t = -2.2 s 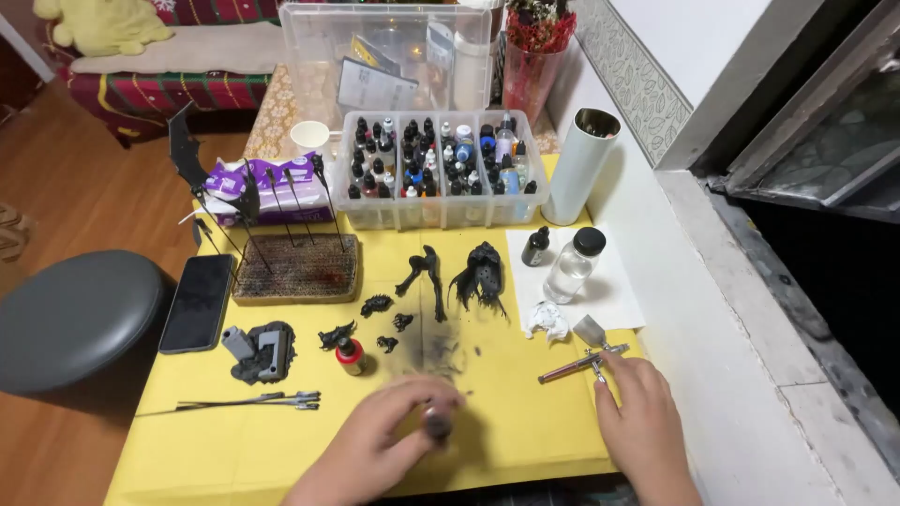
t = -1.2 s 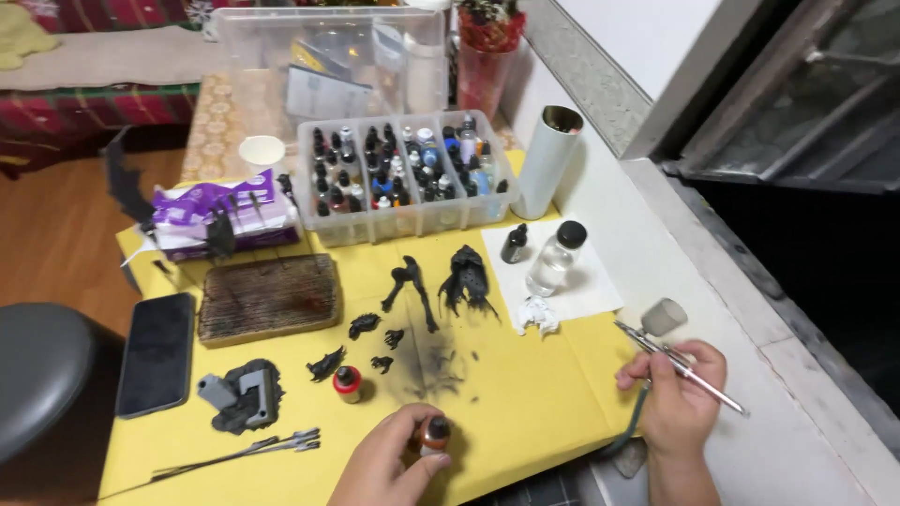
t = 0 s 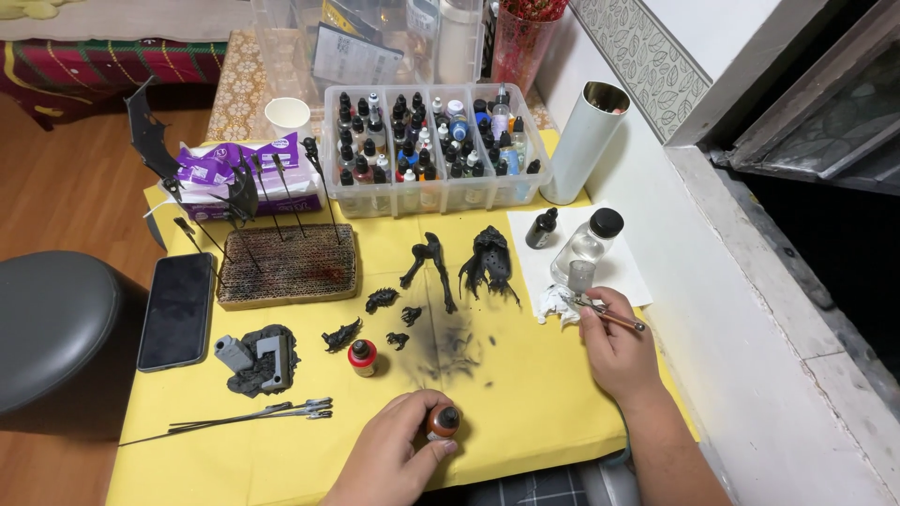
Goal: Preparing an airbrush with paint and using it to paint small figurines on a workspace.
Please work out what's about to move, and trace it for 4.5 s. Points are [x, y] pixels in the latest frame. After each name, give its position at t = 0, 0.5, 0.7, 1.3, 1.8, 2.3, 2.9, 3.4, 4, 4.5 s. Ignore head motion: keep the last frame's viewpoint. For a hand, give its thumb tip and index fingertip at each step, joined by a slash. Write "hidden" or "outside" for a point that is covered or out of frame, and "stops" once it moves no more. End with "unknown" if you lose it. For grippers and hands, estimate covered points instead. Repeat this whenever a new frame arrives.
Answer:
airbrush with paint cup: [598, 306] [601, 309] [601, 306] [588, 299] [592, 296] [593, 300] [596, 301] [586, 300] [595, 302] [628, 377]
brown paint bottle: [442, 423] [541, 393] [564, 368] [565, 354] [566, 354] [566, 354] [565, 356] [566, 356] [566, 359] [544, 373]
black cap of brown paint bottle: [449, 417] [558, 391] [583, 368] [584, 344] [585, 346] [583, 345] [584, 347] [584, 347] [585, 349] [558, 369]
left hand: [453, 444]/[450, 415] [540, 411]/[532, 394] [559, 388]/[555, 357] [570, 381]/[555, 351] [568, 380]/[554, 349] [569, 377]/[555, 346] [569, 375]/[555, 344] [569, 378]/[557, 347] [566, 383]/[554, 350] [539, 388]/[547, 352]
right hand: [588, 312]/[587, 296] [592, 313]/[593, 293] [595, 311]/[592, 294] [583, 302]/[577, 291] [588, 301]/[584, 293] [589, 305]/[584, 296] [592, 306]/[588, 296] [581, 307]/[574, 296] [589, 306]/[585, 290] [607, 384]/[601, 371]

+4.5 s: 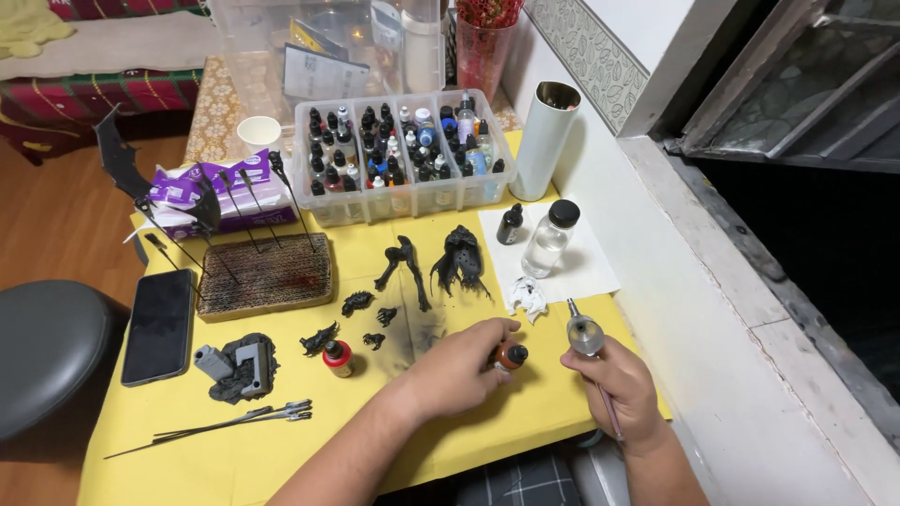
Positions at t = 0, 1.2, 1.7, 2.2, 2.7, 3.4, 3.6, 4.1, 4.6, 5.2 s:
airbrush with paint cup: [591, 358] [490, 395] [484, 406] [512, 388] [523, 389] [533, 397] [531, 394] [550, 388] [555, 403] [538, 410]
brown paint bottle: [506, 360] [445, 424] [441, 423] [338, 415] [337, 408] [337, 408] [337, 408] [337, 408] [347, 400] [493, 441]
red paint bottle: [337, 360] [337, 360] [337, 360] [337, 360] [337, 361] [275, 374] [394, 447] [464, 368] [458, 373] [458, 373]
black cap of brown paint bottle: [517, 354] [470, 419] [462, 420] [337, 409] [332, 402] [332, 402] [332, 402] [332, 402] [348, 393] [516, 431]
black cap of red paint bottle: [333, 349] [333, 349] [333, 349] [333, 349] [334, 353] [269, 364] [397, 437] [466, 358] stops
left hand: [506, 376]/[514, 341] [445, 418]/[441, 403] [444, 432]/[437, 397] [349, 421]/[343, 399] [329, 378]/[332, 340] [284, 386]/[285, 340] [396, 450]/[408, 416] [468, 377]/[469, 351] [363, 409]/[344, 382] [497, 449]/[489, 409]
right hand: [573, 367]/[565, 355] [471, 417]/[477, 421] [466, 435]/[465, 419] [498, 403]/[491, 402] [517, 397]/[501, 400] [519, 411]/[507, 404] [518, 409]/[507, 399] [539, 400]/[526, 393] [538, 410]/[534, 420] [522, 429]/[521, 428]

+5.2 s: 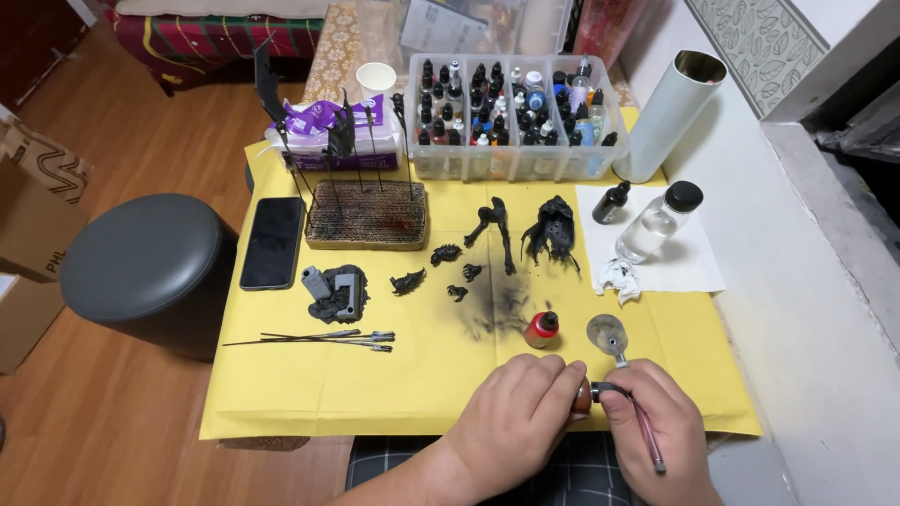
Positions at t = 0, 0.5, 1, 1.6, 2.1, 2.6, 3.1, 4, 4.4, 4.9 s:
airbrush with paint cup: [626, 379] [636, 386] [640, 374] [644, 359] [673, 358] [645, 374] [642, 378] [647, 382] stops
brown paint bottle: [578, 396] [583, 409] [584, 391] [585, 386] [578, 384] [607, 310] [640, 309] hidden hidden hidden
black cap of brown paint bottle: [603, 392] [617, 406] [621, 389] [620, 382] [652, 371] [627, 386] stops
left hand: [582, 404]/[579, 365] [602, 431]/[600, 394] [601, 413]/[601, 384] [600, 403]/[594, 369] [590, 397]/[603, 380] [601, 325]/[616, 287] [616, 303]/[639, 286] [646, 315]/[646, 311] [663, 321]/[649, 318] [660, 317]/[649, 319]
right hand: [608, 393]/[602, 394] [620, 416]/[613, 408] [619, 392]/[620, 397] [615, 392]/[613, 365] [651, 380]/[642, 356] [621, 396]/[616, 373] [619, 397]/[615, 376] [622, 399]/[616, 379] stops

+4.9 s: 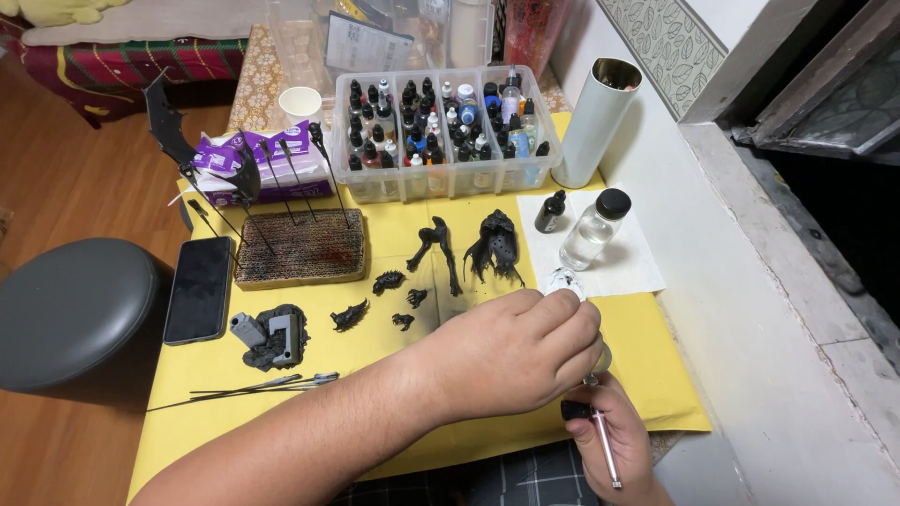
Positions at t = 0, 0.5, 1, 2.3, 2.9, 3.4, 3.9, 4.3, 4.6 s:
airbrush with paint cup: [596, 399] [597, 401] [596, 398] [590, 399] [592, 400] [624, 420] [603, 428] [589, 430] [577, 402]
brown paint bottle: hidden hidden [585, 359] [564, 346] [554, 346] [528, 432] [527, 438] [524, 468] [522, 442]
black cap of brown paint bottle: [575, 410] [576, 411] [576, 411] [571, 414] [574, 415] [597, 432] [576, 443] [567, 454] [564, 430]
left hand: [588, 344]/[578, 346] [592, 345]/[579, 346] [574, 340]/[574, 336] [548, 338]/[552, 333] [535, 347]/[550, 330] [531, 447]/[534, 406] [528, 453]/[538, 411] [525, 436]/[550, 483] [538, 452]/[541, 432]
right hand: [574, 421]/[566, 396] [574, 423]/[565, 397] [576, 424]/[567, 401] [572, 425]/[563, 401] [576, 427]/[566, 403] [589, 448]/[593, 418] [574, 461]/[570, 428] [580, 460]/[566, 445] [567, 448]/[553, 421]

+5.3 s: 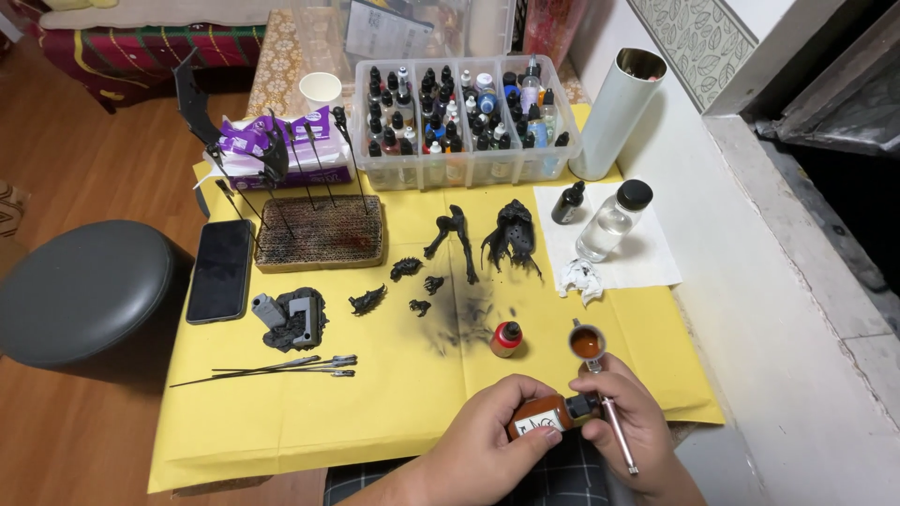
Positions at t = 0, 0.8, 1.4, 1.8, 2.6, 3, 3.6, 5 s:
airbrush with paint cup: [600, 385] [607, 398] [738, 400] [719, 414] [633, 375] [575, 361] stops
brown paint bottle: [540, 417] [555, 422] [626, 346] [659, 299] [645, 303] stops
red paint bottle: [506, 340] [506, 340] [506, 340] [506, 340] [524, 354] [529, 377] [530, 381] [523, 396]
black cap of brown paint bottle: [581, 406] [592, 413] [636, 338] [667, 291] stops
black cap of red paint bottle: [512, 330] [512, 330] [512, 330] [512, 330] [530, 345] [554, 371] [559, 378] [560, 380]
left hand: [554, 430]/[556, 407] [565, 439]/[556, 407] [625, 358]/[628, 333] [658, 306]/[654, 303] [550, 371]/[542, 355] [525, 383]/[522, 352] [533, 400]/[527, 378] [526, 390]/[524, 401]
right hand: [590, 430]/[571, 384] [589, 423]/[579, 402] [726, 411]/[706, 398] [701, 423]/[678, 411] [623, 389]/[602, 375] [557, 378]/[553, 379] [555, 386]/[550, 370] [559, 386]/[548, 370]

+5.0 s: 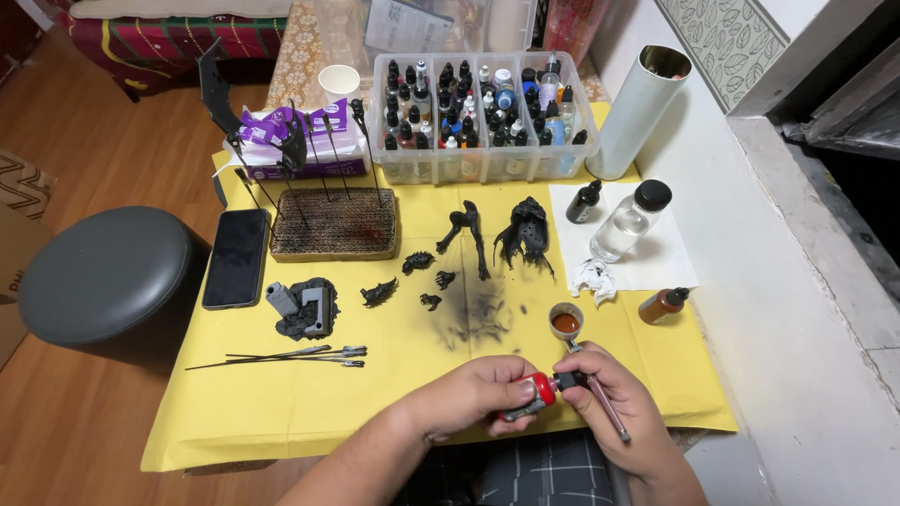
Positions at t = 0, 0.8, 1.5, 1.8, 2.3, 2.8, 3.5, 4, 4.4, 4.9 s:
red paint bottle: [530, 395] [532, 387] [543, 307] [563, 312] [573, 321] [578, 326] stops
left hand: [534, 390]/[531, 400] [542, 393]/[533, 394] [505, 311]/[542, 289] [545, 302]/[557, 292] [559, 308]/[557, 306] [566, 311]/[564, 306] stops

